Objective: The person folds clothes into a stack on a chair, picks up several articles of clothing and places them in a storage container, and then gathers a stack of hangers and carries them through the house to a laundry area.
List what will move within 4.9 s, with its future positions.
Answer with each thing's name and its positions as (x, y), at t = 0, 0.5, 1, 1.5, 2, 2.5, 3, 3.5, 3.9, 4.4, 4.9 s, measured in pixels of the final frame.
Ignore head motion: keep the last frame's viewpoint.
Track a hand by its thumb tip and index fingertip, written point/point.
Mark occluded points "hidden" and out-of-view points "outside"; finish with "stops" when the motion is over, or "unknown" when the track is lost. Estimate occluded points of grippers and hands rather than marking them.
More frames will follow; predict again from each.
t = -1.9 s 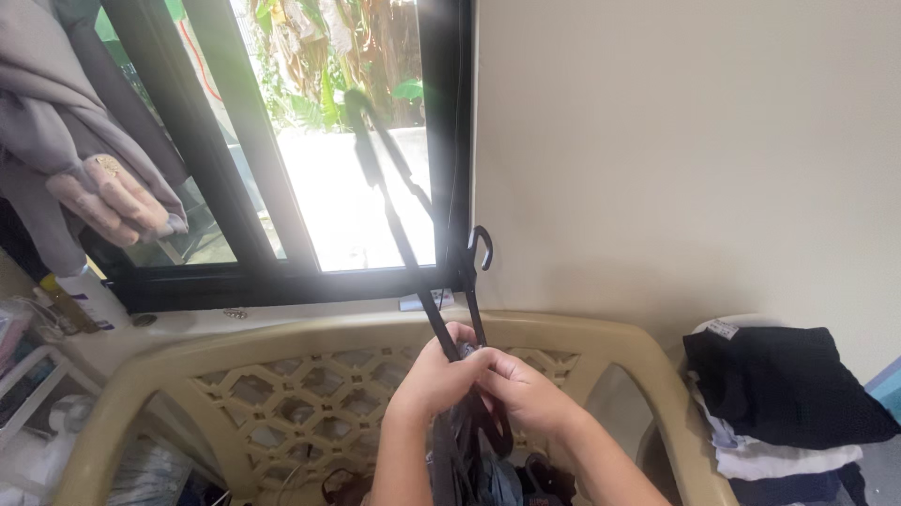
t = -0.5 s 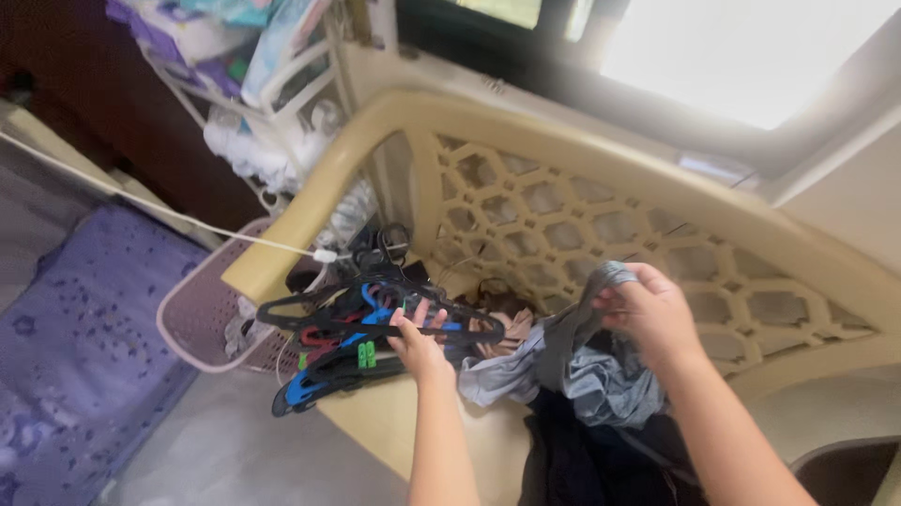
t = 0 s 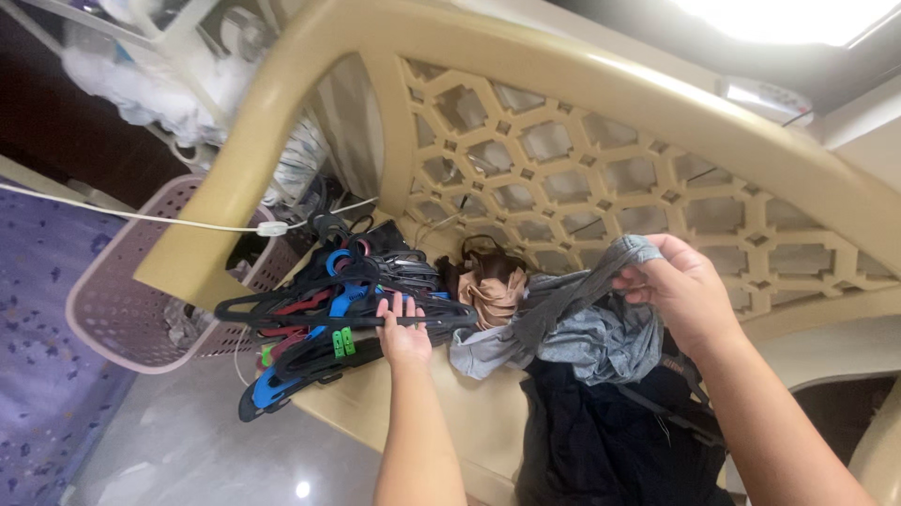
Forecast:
gray tank top: (591, 320) (632, 309) outside outside hidden outside outside hidden hidden hidden outside
left hand: (384, 313)/(384, 300) (403, 272)/(379, 285) (678, 252)/(670, 225) (693, 154)/(693, 166) outside outside outside outside unknown
right hand: (638, 251)/(625, 251) (658, 233)/(647, 238) outside outside outside outside outside unknown

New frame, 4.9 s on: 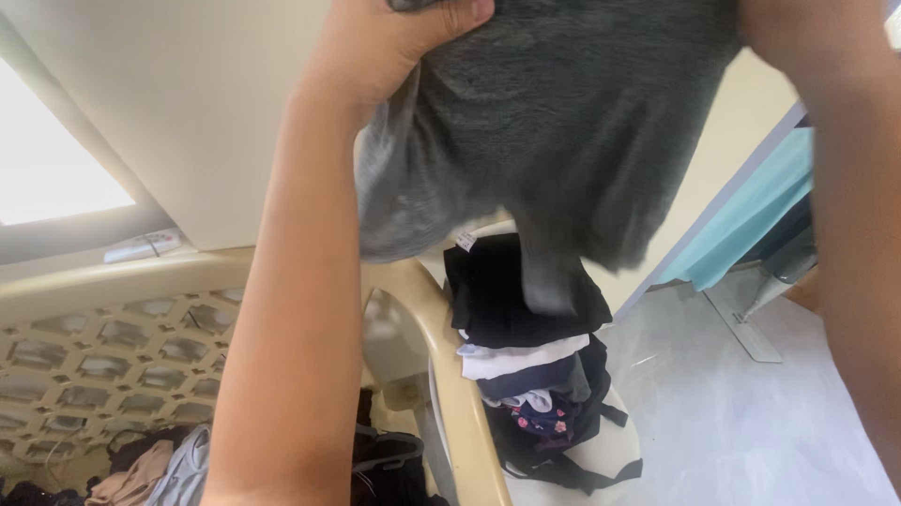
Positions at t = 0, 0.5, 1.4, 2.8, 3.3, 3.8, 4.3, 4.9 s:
gray tank top: (549, 126) (524, 276) (420, 315) stops
black plastic hanger with label: (380, 450) (380, 450) (380, 450) (42, 321) (77, 349) outside outside outside
black camisole: (387, 471) (387, 471) (387, 471) (100, 465) outside outside outside outside
left hand: (488, 21)/outside (480, 217)/(453, 197) (305, 367)/(307, 371) (77, 317)/(108, 334) outside outside/(40, 433) outside outside
right hand: (759, 10)/(753, 18) (578, 215)/(567, 214) (318, 364)/(324, 360) (117, 291)/(110, 272) (175, 272)/(163, 274) (103, 214)/(86, 227) outside outside

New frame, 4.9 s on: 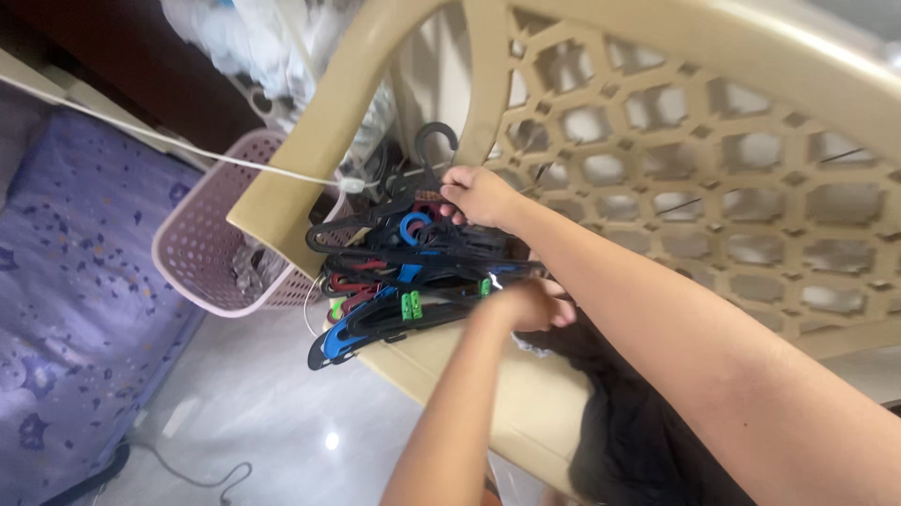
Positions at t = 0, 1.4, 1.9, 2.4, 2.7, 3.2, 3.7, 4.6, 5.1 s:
black plastic hanger with label: (422, 222) (431, 256) stops
black camisole: (598, 365) outside outside hidden hidden hidden hidden outside outside
left hand: (556, 312)/(560, 317) outside outside unknown
right hand: (445, 192)/(444, 199) outside outside unknown

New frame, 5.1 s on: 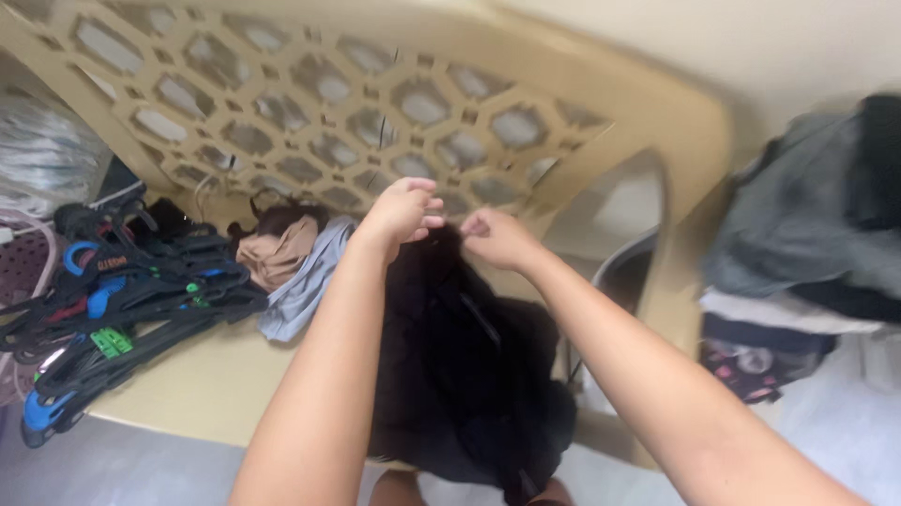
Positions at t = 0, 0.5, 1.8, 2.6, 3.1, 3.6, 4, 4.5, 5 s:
dark navy garment: (458, 372) (458, 372) (513, 254) (464, 133) hidden hidden outside outside (882, 167)
left hand: (427, 205)/(438, 187) (458, 250)/(460, 240) outside (234, 181)/(260, 176) unknown
right hand: (468, 239)/(467, 231) (497, 323)/(505, 296) (607, 143)/(531, 100) outside outside unknown

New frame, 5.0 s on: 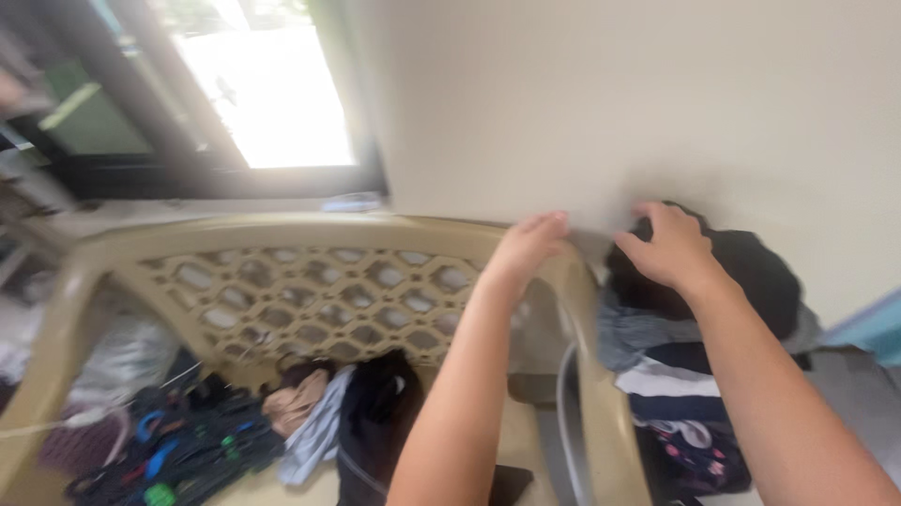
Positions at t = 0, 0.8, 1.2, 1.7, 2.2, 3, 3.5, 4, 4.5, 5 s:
black pants with white stitching: (380, 422) (380, 422) (380, 422) (380, 422) (380, 422) (380, 422) (380, 422) (294, 405) (177, 372) (145, 355)
left hand: (560, 219)/(565, 214) (160, 285)/(200, 269) (224, 350)/(251, 349) (291, 408)/(306, 400) (251, 490)/(264, 454) (246, 400)/(299, 388) (361, 377)/(379, 378) (350, 391)/(365, 420) (323, 179)/(358, 194) (211, 146)/(242, 149)
right hand: (619, 239)/(639, 210) (247, 288)/(265, 268) (247, 388)/(263, 369) (321, 454)/(334, 438) outside (338, 428)/(347, 417) (371, 446)/(402, 404) (406, 343)/(398, 345) (410, 222)/(397, 218) (419, 344)/(421, 345)

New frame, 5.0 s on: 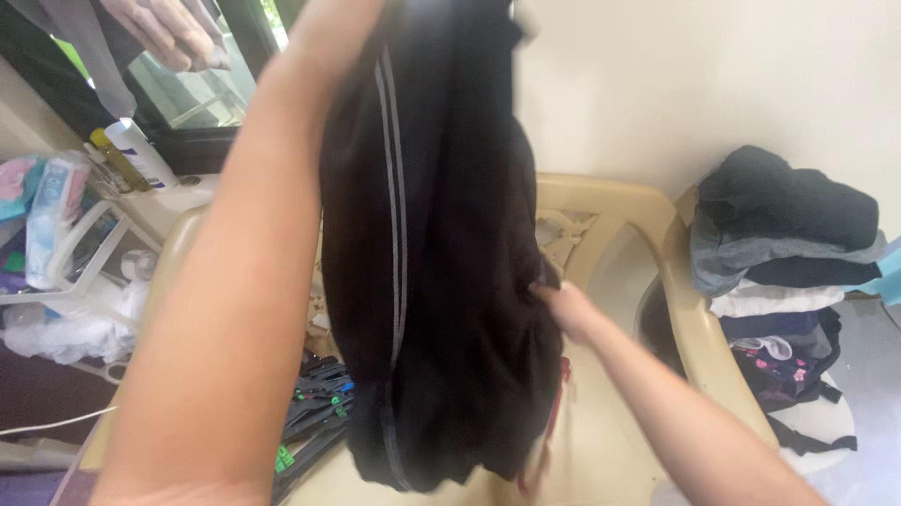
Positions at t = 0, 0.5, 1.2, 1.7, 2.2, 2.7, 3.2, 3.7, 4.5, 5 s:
black pants with white stitching: (436, 253) (470, 257) (459, 202) (491, 261) (564, 201) (431, 220) (511, 210) (525, 229) (493, 195) (509, 164)
left hand: (421, 92)/(425, 101) (388, 246)/(366, 243) (418, 156)/(412, 128) (488, 110)/(480, 89) (625, 176)/(565, 90) outside/(382, 15) (413, 134)/(394, 161) (450, 157)/(460, 131) (388, 5)/outside outside
right hand: (532, 291)/(526, 295) (522, 119)/(494, 126) outside (490, 33)/outside (443, 45)/outside (534, 201)/(521, 176) outside/(526, 5) (579, 37)/(559, 23) outside outside

